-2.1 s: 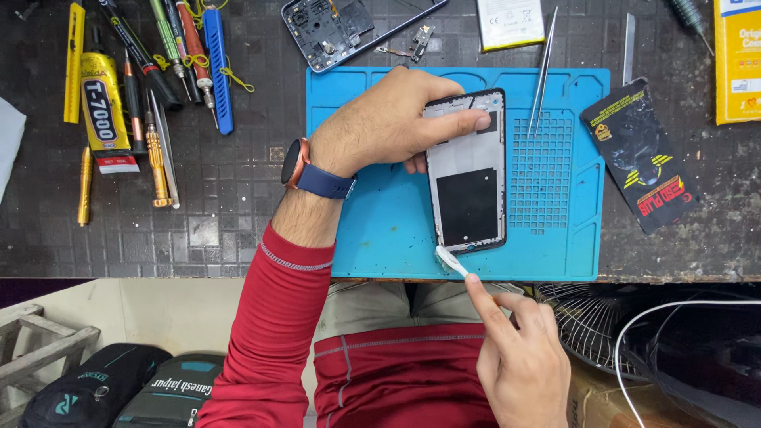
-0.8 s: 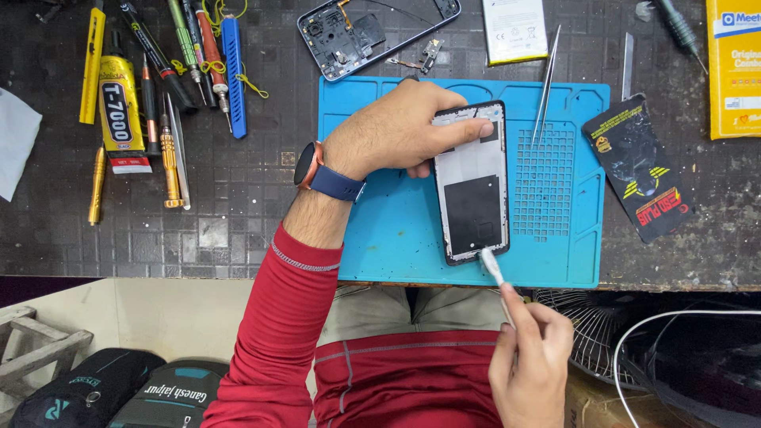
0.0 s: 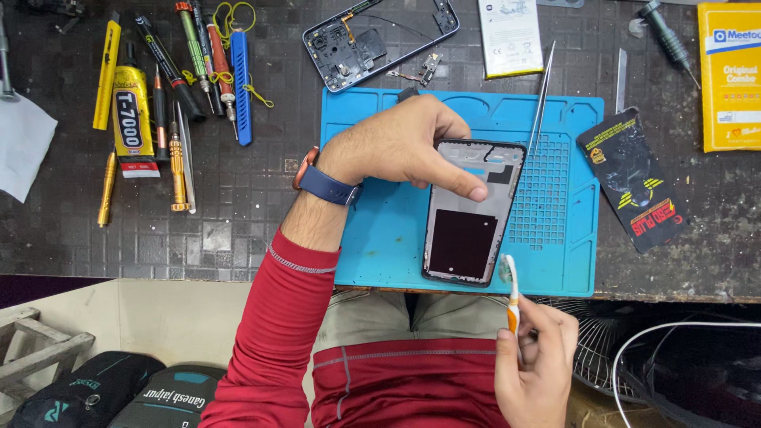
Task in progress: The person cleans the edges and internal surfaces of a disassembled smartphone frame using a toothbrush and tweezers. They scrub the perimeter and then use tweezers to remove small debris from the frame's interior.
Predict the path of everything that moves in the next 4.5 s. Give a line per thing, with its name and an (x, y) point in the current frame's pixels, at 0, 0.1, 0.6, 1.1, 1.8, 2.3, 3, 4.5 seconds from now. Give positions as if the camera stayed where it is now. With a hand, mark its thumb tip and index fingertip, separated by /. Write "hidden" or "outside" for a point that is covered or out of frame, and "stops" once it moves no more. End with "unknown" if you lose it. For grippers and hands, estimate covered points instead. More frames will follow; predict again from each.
smartphone midframe with black patch: (473, 214) (467, 217) (427, 229) (518, 212) (495, 207) (481, 217) (439, 235) (446, 227)
orange and white toothbrush: (514, 321) (524, 316) (541, 228) (629, 190) (591, 232) (575, 252) (562, 234) (705, 132)
left hand: (478, 197)/(443, 178) (478, 197)/(453, 181) (490, 212)/(462, 208) (448, 213)/(461, 186) (480, 130)/(478, 101) (479, 93)/(473, 119) (481, 133)/(467, 140) (479, 176)/(474, 149)
right hand: (506, 331)/(521, 299) (515, 323)/(530, 292) (522, 219)/(527, 190) (603, 228)/(578, 189) (590, 272)/(553, 239) (573, 287)/(551, 249) (596, 264)/(540, 258) (671, 122)/(691, 118)

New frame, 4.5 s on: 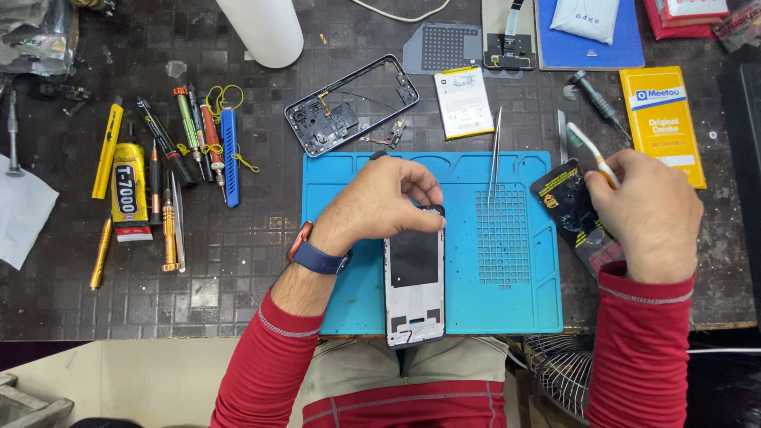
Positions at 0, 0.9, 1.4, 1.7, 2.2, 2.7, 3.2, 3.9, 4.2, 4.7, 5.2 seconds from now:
smartphone midframe with black patch: (415, 273) (407, 283) (400, 290) (402, 291) (402, 293) (403, 292) (402, 292) (402, 293) (402, 292) (406, 291) (428, 251)
orange and white toothbrush: (614, 181) (598, 173) stops
long metal tweezers: (495, 156) (506, 150) (452, 180) (453, 178) (452, 180) (452, 180) (446, 195) (441, 221) (439, 233) (454, 212) (545, 182)
left hand: (437, 227)/(432, 205) (422, 220)/(425, 209) (415, 228)/(424, 208) (416, 229)/(423, 208) (417, 232)/(423, 209) (418, 232)/(423, 209) (416, 231)/(421, 207) (417, 231)/(421, 206) (417, 231)/(419, 206) (419, 230)/(424, 204) (437, 191)/(432, 171)
right hand: (593, 174)/(609, 170) (502, 139)/(499, 145) (456, 166)/(448, 173) (458, 163)/(451, 169) (447, 172)/(453, 171) (448, 173)/(455, 171) (436, 198)/(448, 190) (437, 228)/(444, 216) (434, 242)/(443, 233) (439, 211)/(452, 206) (552, 119)/(544, 154)

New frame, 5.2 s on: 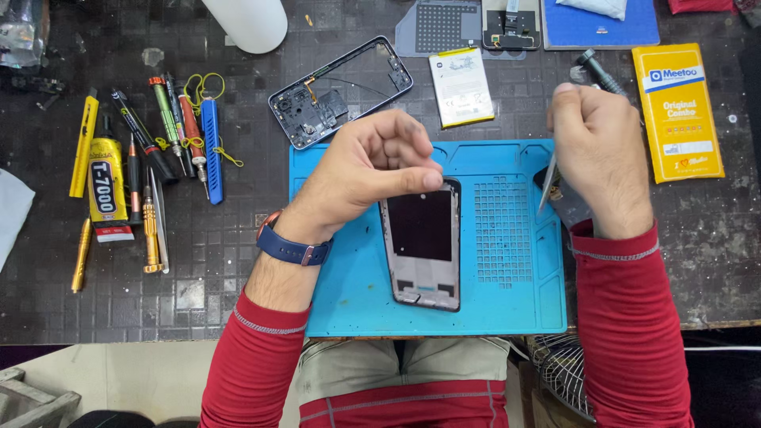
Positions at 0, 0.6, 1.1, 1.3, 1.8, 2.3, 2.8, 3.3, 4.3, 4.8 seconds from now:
smartphone midframe with black patch: (422, 244) (430, 216) (436, 232) (437, 233) (429, 238) (424, 236) (426, 235) (428, 228) (307, 199) (306, 201)
orange and white toothbrush: (616, 148) (616, 148) (620, 148) (622, 145) (660, 108) (597, 100) (520, 226) (628, 131) (635, 140) (635, 140)
long metal tweezers: (555, 160) (602, 152) (607, 145) (613, 130) (615, 132) (617, 135) stops
left hand: (432, 177)/(425, 153) (421, 149)/(413, 129) (432, 174)/(438, 151) (433, 177)/(439, 153) (431, 180)/(439, 157) (431, 175)/(438, 155) (408, 120)/(438, 152) (434, 161)/(448, 133) (264, 68)/(333, 117) (248, 70)/(315, 122)
right hand: (566, 87)/(555, 127) (616, 108)/(671, 96) (610, 120)/(620, 118) (602, 113)/(627, 110) (651, 86)/(676, 71) (577, 97)/(574, 88) (488, 250)/(465, 243) (615, 81)/(608, 93) (634, 97)/(642, 102) (627, 93)/(642, 102)

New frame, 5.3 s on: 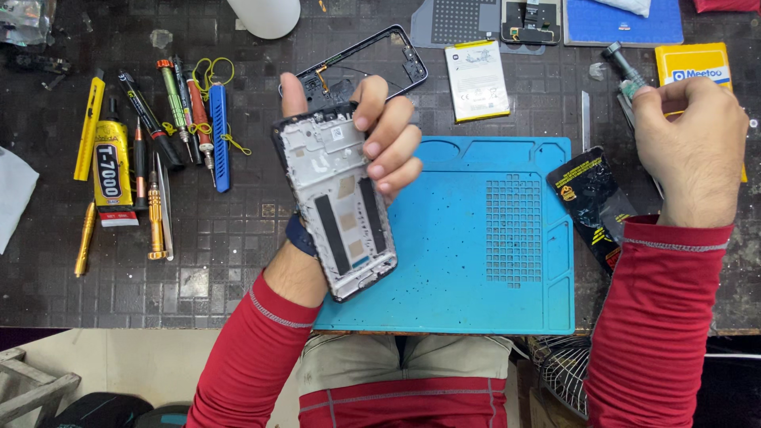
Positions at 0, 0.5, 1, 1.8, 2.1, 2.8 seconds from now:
smartphone midframe with black patch: (337, 200) (407, 221) (395, 223) (408, 221) (409, 221) (424, 239)
orange and white toothbrush: (659, 143) (664, 139) (663, 146) (671, 152) stops
long metal tweezers: (640, 144) (640, 144) (640, 144) (638, 139) (644, 138) (639, 100)
left hand: (279, 68)/(348, 130) (382, 91)/(454, 132) (347, 76)/(431, 89) (441, 138)/(431, 142) (446, 166)/(424, 153) (451, 178)/(443, 172)
right hand: (653, 102)/(664, 106) (658, 100)/(667, 105) (655, 97)/(666, 108) (627, 156)/(658, 147) (628, 158)/(660, 139) (640, 87)/(627, 102)

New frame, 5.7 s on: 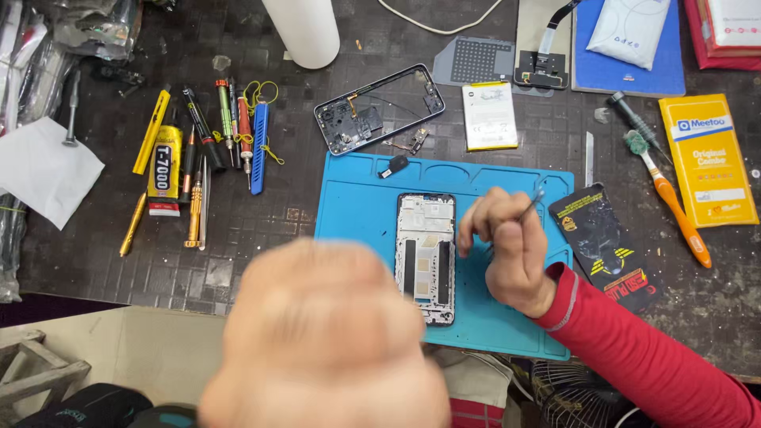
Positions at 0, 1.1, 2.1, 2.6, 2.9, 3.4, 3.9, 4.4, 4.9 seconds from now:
long metal tweezers: (518, 218) (431, 294) (518, 182) (450, 222) (448, 224) (446, 224) (444, 223) (442, 222) (447, 218)
left hand: (455, 338)/(452, 348) (448, 175)/(435, 176) (429, 210)/(422, 190) (424, 210)/(418, 198) stops
right hand: (498, 226)/(488, 231) (426, 284)/(392, 238) (496, 188)/(498, 181) (446, 233)/(439, 225) (445, 233)/(440, 226) (443, 231)/(438, 225) (441, 226)/(437, 224) (437, 226)/(433, 224) (441, 225)/(437, 217)

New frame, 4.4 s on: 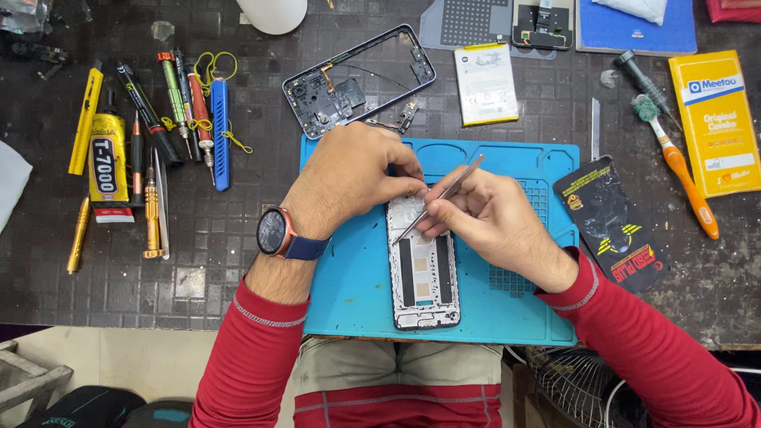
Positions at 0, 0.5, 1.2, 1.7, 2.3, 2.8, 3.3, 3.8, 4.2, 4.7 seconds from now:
long metal tweezers: (439, 200) (445, 197) (510, 157) (490, 176) (452, 223) (448, 219) (446, 217) (444, 221) (447, 219) (452, 217)
right hand: (434, 205)/(429, 202) (439, 204)/(434, 196) (515, 146)/(502, 158) (509, 178)/(505, 177) (449, 231)/(455, 213) (442, 237)/(433, 218) (440, 233)/(424, 216) (425, 239)/(424, 223) (423, 242)/(423, 228) (421, 242)/(421, 229)

